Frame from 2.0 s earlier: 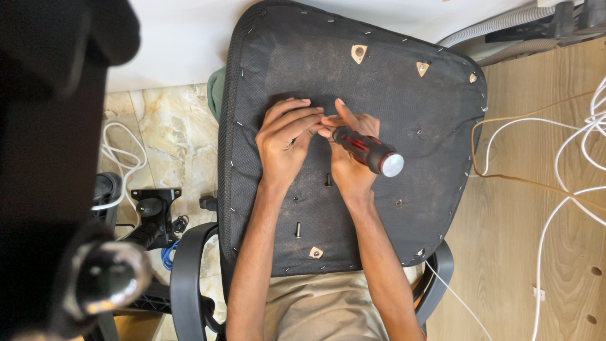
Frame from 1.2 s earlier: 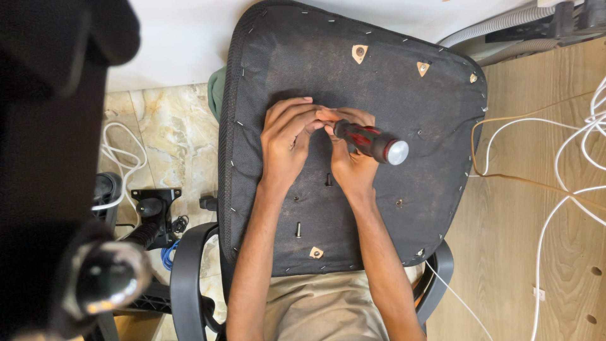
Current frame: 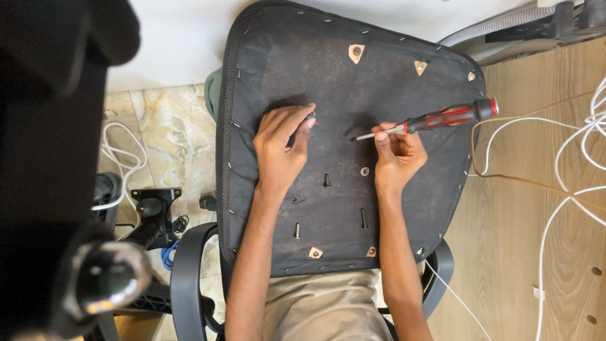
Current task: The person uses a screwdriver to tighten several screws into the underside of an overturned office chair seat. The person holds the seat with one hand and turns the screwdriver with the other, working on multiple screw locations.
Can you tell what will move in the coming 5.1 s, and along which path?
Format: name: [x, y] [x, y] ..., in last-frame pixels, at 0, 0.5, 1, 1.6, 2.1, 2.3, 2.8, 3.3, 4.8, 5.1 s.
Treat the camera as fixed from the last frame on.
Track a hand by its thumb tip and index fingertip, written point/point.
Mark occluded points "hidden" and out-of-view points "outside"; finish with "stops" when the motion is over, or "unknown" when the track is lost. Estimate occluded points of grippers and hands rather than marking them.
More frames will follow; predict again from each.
red and black screwdriver: [434, 120] [495, 119] [500, 122] [470, 119] [449, 116] [450, 121] [453, 122] [450, 125] [454, 121] [466, 121]
black office chair seat: [341, 147] [344, 140] [345, 133] [334, 131] [333, 131] [335, 126] stops
black bolt: [311, 117] [309, 133] [307, 150] stops
left hand: [310, 118]/[311, 106] [319, 130]/[318, 119] [363, 121]/[363, 112] [379, 132]/[385, 119] [406, 123]/[402, 92] [434, 124]/[434, 86] [437, 119]/[443, 100] [434, 123]/[443, 98] [434, 123]/[449, 97] [436, 125]/[456, 95]
right hand: [379, 130]/[386, 124] [443, 116]/[446, 118] [447, 109]/[451, 109] [424, 105]/[427, 106] [409, 107]/[414, 106] [413, 111]/[415, 109] [413, 111]/[418, 103] [412, 110]/[421, 107] [413, 114]/[422, 106] [421, 107]/[425, 106]

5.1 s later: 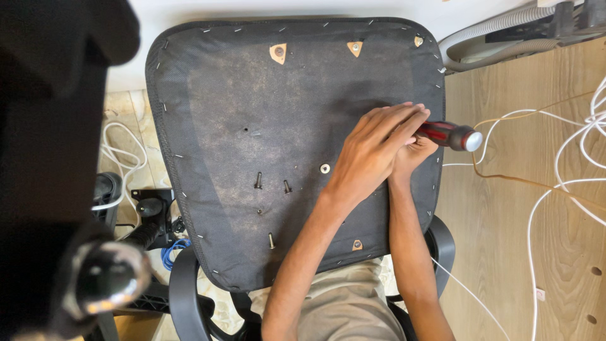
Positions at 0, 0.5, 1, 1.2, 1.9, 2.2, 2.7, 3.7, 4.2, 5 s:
red and black screwdriver: [438, 133] [423, 134] [426, 141] [419, 139] [422, 131] [425, 132] [420, 126] [430, 135] [439, 138] [438, 139]
left hand: [405, 140]/[421, 110] [407, 141]/[414, 112] [400, 144]/[420, 114] [398, 139]/[411, 117] [402, 132]/[413, 105] [406, 140]/[417, 109] [401, 133]/[408, 104] [401, 142]/[421, 108] [408, 138]/[424, 110] [413, 141]/[422, 120]
right hand: [397, 116]/[401, 115] [383, 120]/[393, 113] [386, 120]/[403, 111] [385, 121]/[396, 112] [384, 120]/[390, 109] [389, 115]/[399, 110] [386, 121]/[390, 121] [391, 121]/[396, 117] [395, 125]/[394, 130] [393, 121]/[396, 126]

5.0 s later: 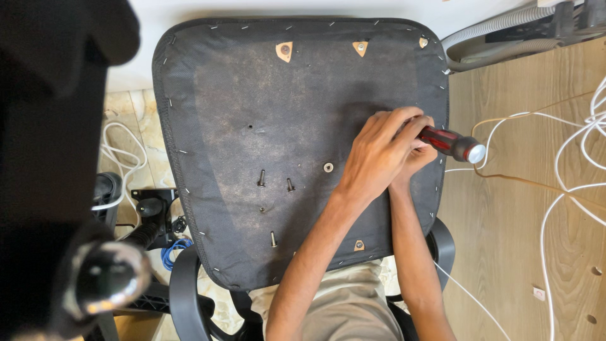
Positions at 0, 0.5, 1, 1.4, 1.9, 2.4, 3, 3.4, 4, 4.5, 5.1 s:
red and black screwdriver: [440, 140] [431, 141] [442, 139] [436, 141] [426, 138] [443, 142] [433, 146] [438, 145] [428, 152] [428, 139] [424, 153]
left hand: [416, 142]/[425, 121] [409, 143]/[416, 121] [407, 146]/[428, 118] [415, 144]/[421, 121] [408, 141]/[417, 116] [424, 148]/[433, 116] [413, 151]/[421, 118] [411, 151]/[426, 121] [416, 148]/[438, 114] [406, 141]/[418, 119] [399, 147]/[413, 123]
right hand: [395, 122]/[399, 127] [390, 126]/[392, 128] [399, 123]/[403, 122] [397, 126]/[398, 131] [392, 127]/[395, 123] [403, 129]/[388, 113] [392, 123]/[404, 116] [393, 126]/[396, 127] [399, 133]/[399, 120] [390, 120]/[399, 115] [393, 122]/[400, 118]

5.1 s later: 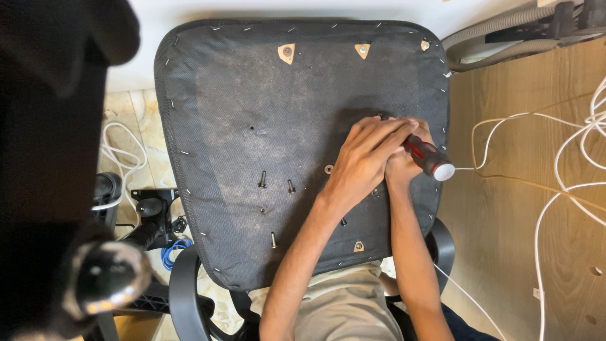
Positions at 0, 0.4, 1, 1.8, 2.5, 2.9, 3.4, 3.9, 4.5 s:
red and black screwdriver: [421, 152] [428, 150] [432, 150] [438, 145] [435, 144] [437, 149] [434, 146] [430, 140] [431, 150]
left hand: [396, 147]/[410, 123] [403, 148]/[417, 123] [411, 151]/[416, 124] [413, 143]/[414, 122] [409, 143]/[417, 123] [406, 148]/[426, 121] [412, 147]/[417, 123] [408, 141]/[414, 120] [398, 148]/[425, 119]
right hand: [390, 122]/[397, 118] [395, 123]/[403, 119] [391, 125]/[399, 124] [395, 128]/[398, 128] [391, 128]/[389, 128] [393, 126]/[399, 117] [389, 127]/[392, 109] [386, 126]/[392, 110] [382, 120]/[385, 104]

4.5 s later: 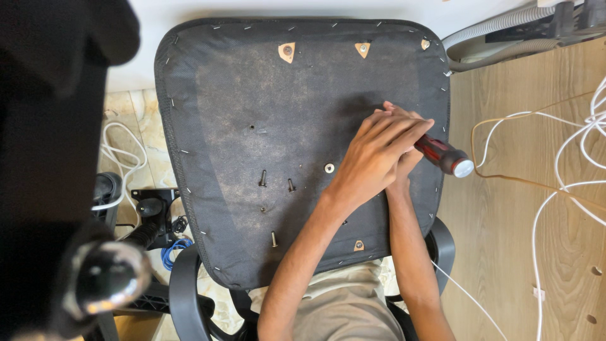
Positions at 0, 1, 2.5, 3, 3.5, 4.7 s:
red and black screwdriver: [434, 151] [435, 145] [437, 149] [443, 141] [447, 144] [444, 138]
left hand: [400, 149]/[428, 119] [413, 144]/[426, 118] [414, 149]/[428, 113] [414, 137]/[427, 119] [428, 147]/[434, 115] [410, 140]/[429, 115]
right hand: [384, 120]/[387, 104] [390, 125]/[393, 114] [407, 126]/[413, 115] [393, 126]/[395, 115] [400, 131]/[393, 111] [396, 124]/[394, 129]

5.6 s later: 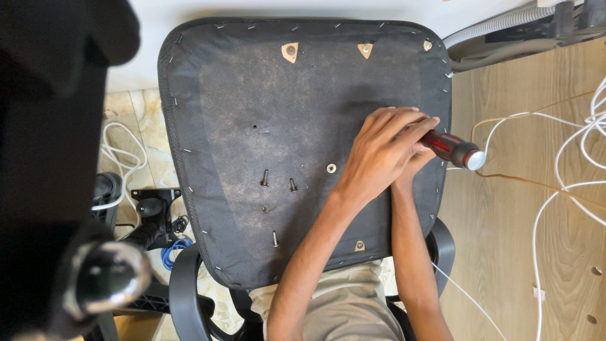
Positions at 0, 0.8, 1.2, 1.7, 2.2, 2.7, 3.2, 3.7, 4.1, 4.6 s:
red and black screwdriver: [443, 145] [425, 139] [419, 146] [432, 149] [430, 150] [431, 149] [427, 149] [426, 147] [430, 151] [425, 148]
left hand: [419, 144]/[433, 118] [409, 138]/[411, 115] [403, 143]/[419, 111] [412, 147]/[416, 125] [409, 146]/[411, 125] [410, 147]/[411, 125] [408, 148]/[425, 111] [409, 145]/[407, 122] [412, 149]/[425, 122] [408, 149]/[415, 124]
right hand: [401, 127]/[408, 118] [392, 124]/[400, 116] [389, 122]/[399, 114] [390, 125]/[401, 120] stops

